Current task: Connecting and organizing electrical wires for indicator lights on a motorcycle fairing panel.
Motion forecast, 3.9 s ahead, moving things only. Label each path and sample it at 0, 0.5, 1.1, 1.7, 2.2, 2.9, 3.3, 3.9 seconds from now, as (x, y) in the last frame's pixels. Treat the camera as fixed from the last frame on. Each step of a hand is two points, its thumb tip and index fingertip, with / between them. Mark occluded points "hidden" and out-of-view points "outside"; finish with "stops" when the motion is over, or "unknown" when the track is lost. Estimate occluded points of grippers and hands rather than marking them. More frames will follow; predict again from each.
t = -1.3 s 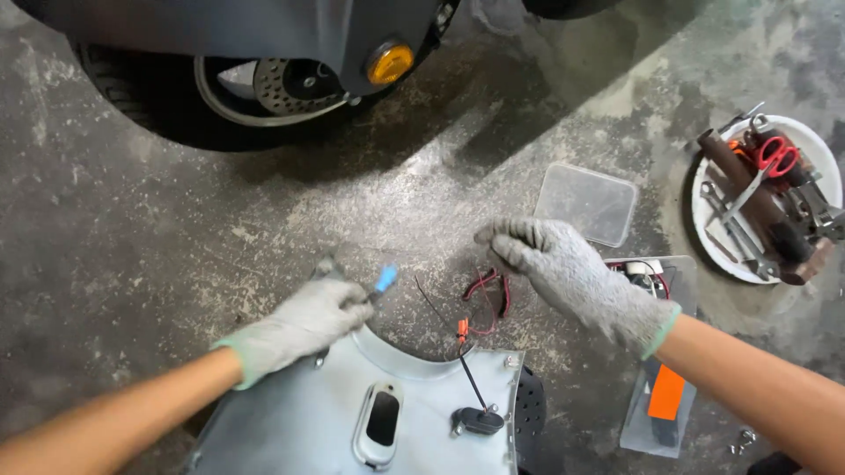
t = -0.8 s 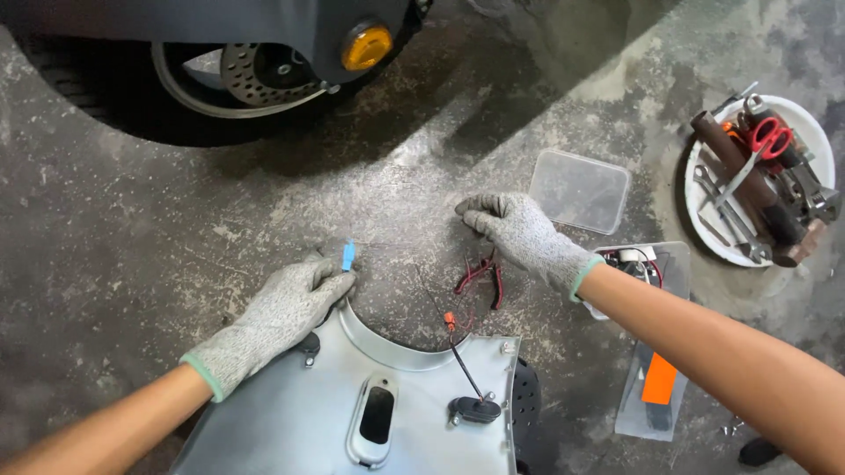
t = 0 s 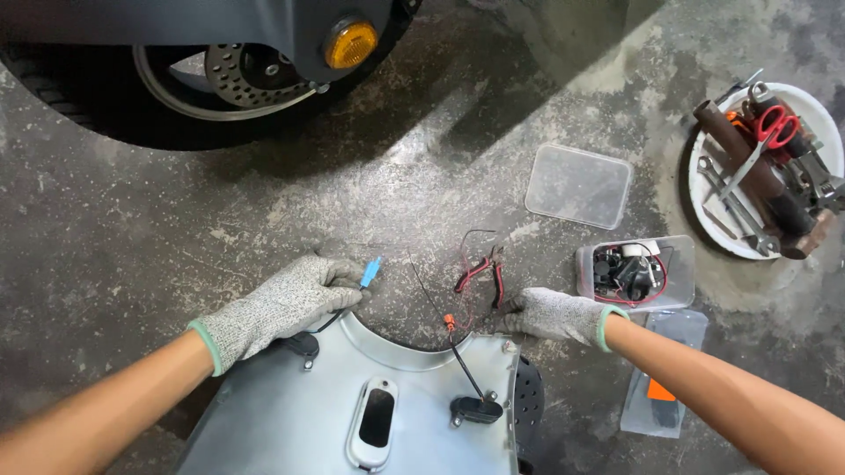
wire with blue connector: (370, 273) (359, 264) (353, 279) (352, 275) (352, 275) hidden hidden hidden
clear plastic bag with orange label: (661, 376) (661, 376) (661, 376) (661, 376) (661, 376) (684, 411) (724, 424) (692, 427)
left hand: (356, 299)/(366, 286) (349, 283)/(354, 279) (378, 263)/(379, 245) unknown
right hand: (498, 328)/(509, 330) (465, 308)/(470, 337) (467, 313)/(467, 318) (680, 361)/(698, 363) (664, 373)/(722, 384) (687, 399)/(688, 389) (673, 420)/(684, 400) (655, 430)/(653, 396)

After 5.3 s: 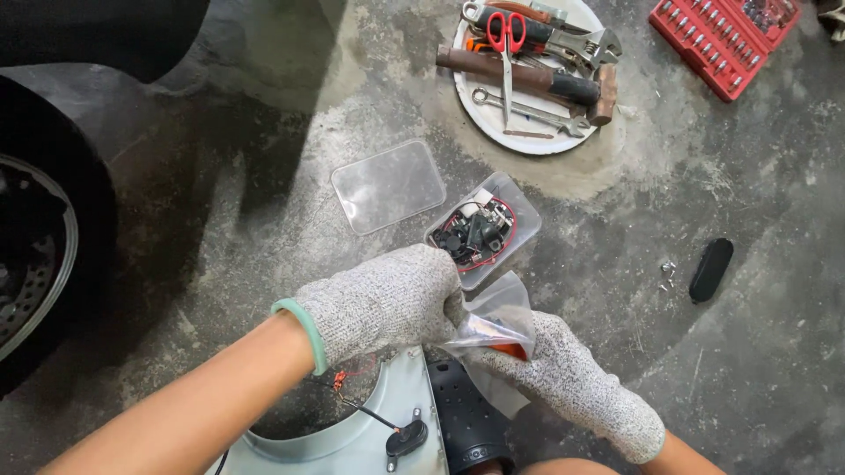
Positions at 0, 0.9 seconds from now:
clear plastic bag with orange label: (494, 336) (550, 315)
left hand: (445, 332)/(442, 330) (229, 275)/(210, 252)
right hand: (477, 363)/(478, 330) (515, 366)/(537, 298)

